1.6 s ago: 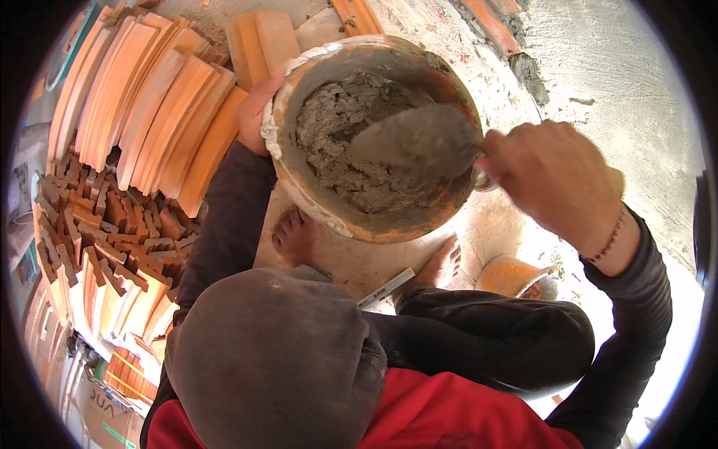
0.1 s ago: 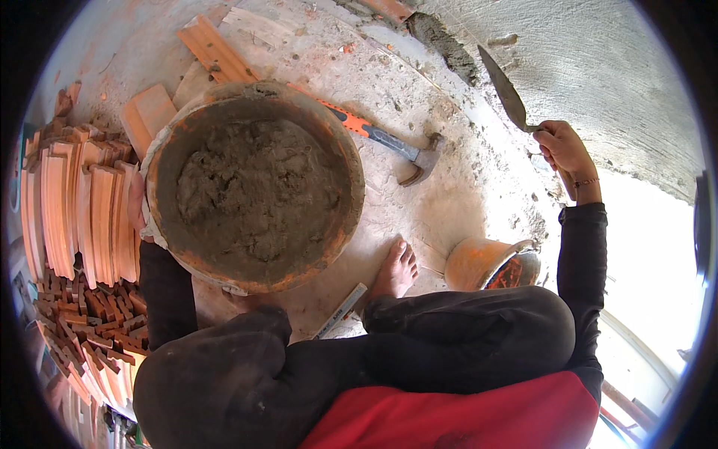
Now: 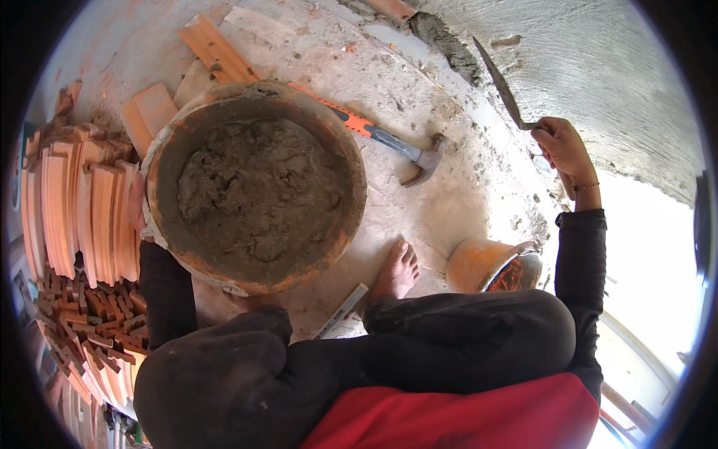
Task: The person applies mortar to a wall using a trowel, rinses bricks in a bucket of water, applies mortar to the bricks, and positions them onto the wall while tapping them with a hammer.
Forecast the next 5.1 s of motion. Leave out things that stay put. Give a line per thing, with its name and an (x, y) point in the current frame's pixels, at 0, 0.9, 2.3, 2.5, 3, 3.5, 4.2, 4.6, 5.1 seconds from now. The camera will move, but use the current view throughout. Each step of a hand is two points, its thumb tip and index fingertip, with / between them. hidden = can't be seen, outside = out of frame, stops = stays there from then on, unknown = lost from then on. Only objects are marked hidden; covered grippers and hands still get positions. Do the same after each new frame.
orange bucket of mortar: (255, 187) (267, 205) (256, 180) (259, 181) (247, 185) (244, 185) (255, 182) (256, 184) (278, 189)
steel trowel with wooden handle: (509, 101) (348, 163) (395, 271) (494, 166) (487, 124) (506, 120) (467, 90) (424, 84) (320, 144)
left hand: (134, 176)/(155, 153) (177, 148)/(219, 117) (135, 163)/(165, 133) (133, 163)/(161, 134) (125, 169)/(149, 141) (121, 173)/(140, 149) (131, 172)/(158, 139) (132, 167)/(160, 139) (178, 131)/(217, 108)
right hand: (533, 134)/(535, 142) (416, 190)/(445, 176) (495, 280)/(503, 271) (531, 206)/(529, 207) (510, 150)/(514, 153) (522, 153)/(528, 154) (500, 121)/(507, 129) (479, 136)/(485, 136) (395, 183)/(417, 171)

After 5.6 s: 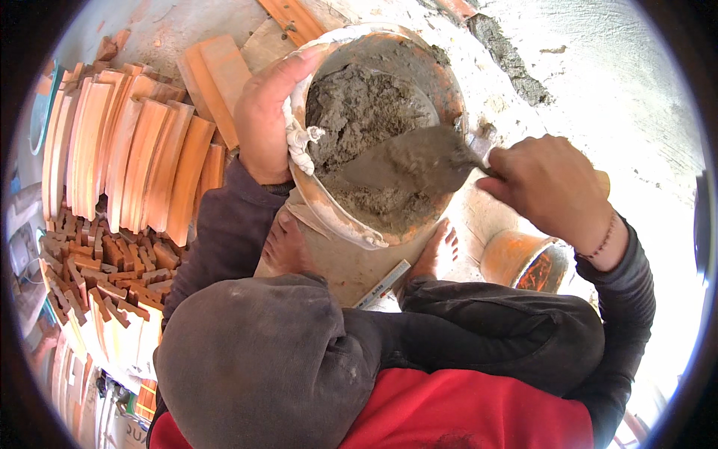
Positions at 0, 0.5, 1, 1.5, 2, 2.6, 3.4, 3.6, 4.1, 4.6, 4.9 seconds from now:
orange bucket of mortar: (377, 136) (379, 136) (343, 134) (319, 141) (318, 140) (320, 140) stops
steel trowel with wooden handle: (421, 161) (404, 175) (450, 163) (541, 115) (532, 107) (523, 118) (517, 79) (526, 75) (534, 87) (541, 81) (549, 100)
left hand: (295, 58)/(331, 51) (287, 62)/(319, 55) (230, 76)/(265, 64) (194, 97)/(226, 79) (196, 97)/(229, 78) (199, 96)/(230, 77) (197, 97)/(227, 80) (201, 94)/(231, 77) (195, 101)/(221, 83) (200, 96)/(231, 76) (204, 96)/(236, 77)
right hand: (492, 185)/(510, 176) (473, 196)/(490, 188) (520, 201)/(535, 197) (565, 151)/(569, 160) (552, 140)/(554, 144) (552, 156)/(556, 157) (532, 115)/(535, 125) (535, 108)/(538, 115) (538, 124)/(541, 131) (536, 113)/(540, 120) (546, 134)/(547, 138)

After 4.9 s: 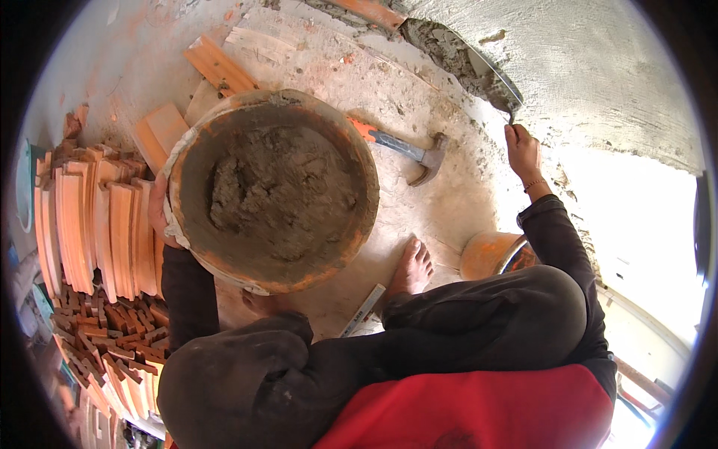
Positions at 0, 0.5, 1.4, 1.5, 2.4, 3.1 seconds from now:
orange bucket of mortar: (273, 192) (279, 191) (310, 187) (307, 185) (268, 196) (264, 191)
steel trowel with wooden handle: (503, 89) (479, 95) (351, 220) (353, 225) (446, 62) (431, 66)
left hand: (157, 176)/(181, 151) (159, 172)/(185, 145) (203, 146)/(226, 127) (203, 148)/(221, 131) (150, 182)/(176, 153) (150, 176)/(182, 143)
right hand: (505, 125)/(508, 129) (490, 135)/(492, 142) (430, 222)/(444, 216) (433, 231)/(444, 228) (465, 103)/(470, 106) (452, 96)/(460, 109)

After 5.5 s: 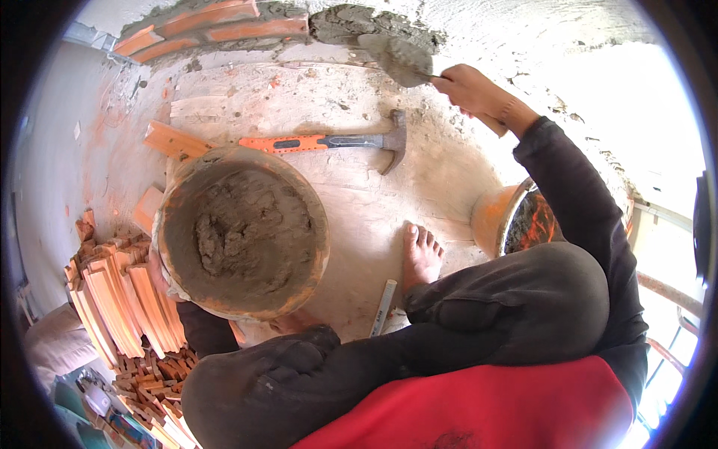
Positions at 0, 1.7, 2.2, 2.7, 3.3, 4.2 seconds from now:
steel trowel with wooden handle: (404, 62) (477, 72) (458, 76) (331, 117) (411, 195) (348, 119)
right hand: (435, 81)/(446, 97) (507, 99)/(511, 98) (490, 95)/(497, 111) (427, 174)/(416, 156) (455, 189)/(439, 180) (435, 123)/(462, 103)

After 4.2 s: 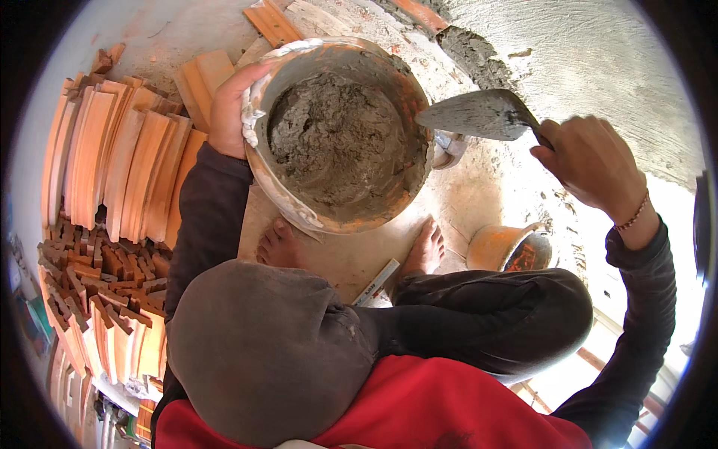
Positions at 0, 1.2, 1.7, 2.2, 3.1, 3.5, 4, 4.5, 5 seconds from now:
orange bucket of mortar: (339, 136) (335, 138) (321, 143) (313, 150) stops
steel trowel with wooden handle: (488, 114) (388, 183) (482, 90) (483, 76) (489, 62) (484, 60) (476, 73) (475, 72) (481, 65)
left hand: (255, 66)/(279, 60) (243, 82)/(265, 76) (218, 100)/(245, 87) (207, 106)/(234, 92) (210, 100)/(239, 86) stops
right hand: (544, 149)/(556, 148) (461, 206)/(478, 201) (525, 119)/(528, 125) (504, 113)/(507, 110) (505, 99)/(508, 97) (502, 98)/(504, 97) (488, 104)/(489, 116) (485, 100)/(486, 114) (491, 94)/(488, 106)

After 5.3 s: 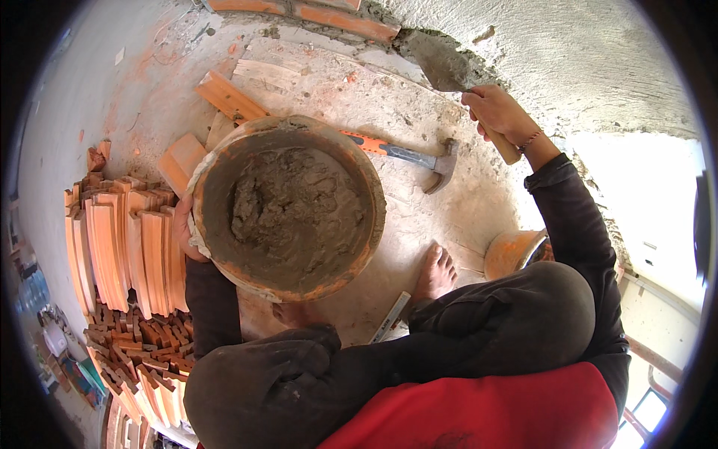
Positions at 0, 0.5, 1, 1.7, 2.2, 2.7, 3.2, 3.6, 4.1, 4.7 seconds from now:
orange bucket of mortar: (288, 208) (285, 208) (271, 223) (278, 218) (274, 218) (271, 218) (271, 219) (274, 218) stops
steel trowel with wooden handle: (442, 65) (419, 63) (368, 50) (433, 65) (444, 48) (448, 49) (445, 51) (441, 72) (435, 67) (424, 76)
left hand: (184, 197)/(204, 172) (186, 200)/(206, 178) (185, 262)/(197, 223) (186, 254)/(197, 220) (183, 251)/(196, 224) (181, 249)/(196, 223) (181, 249)/(196, 224) (182, 247)/(198, 223) (181, 248)/(196, 223) (184, 235)/(199, 205)
right hand: (465, 98)/(468, 112) (397, 96)/(400, 100) (285, 65)/(296, 80) (440, 113)/(444, 111) (474, 92)/(478, 87) (476, 91)/(479, 87) (469, 96)/(474, 96) (461, 108)/(464, 116) (457, 100)/(455, 113) (459, 173)/(457, 155)

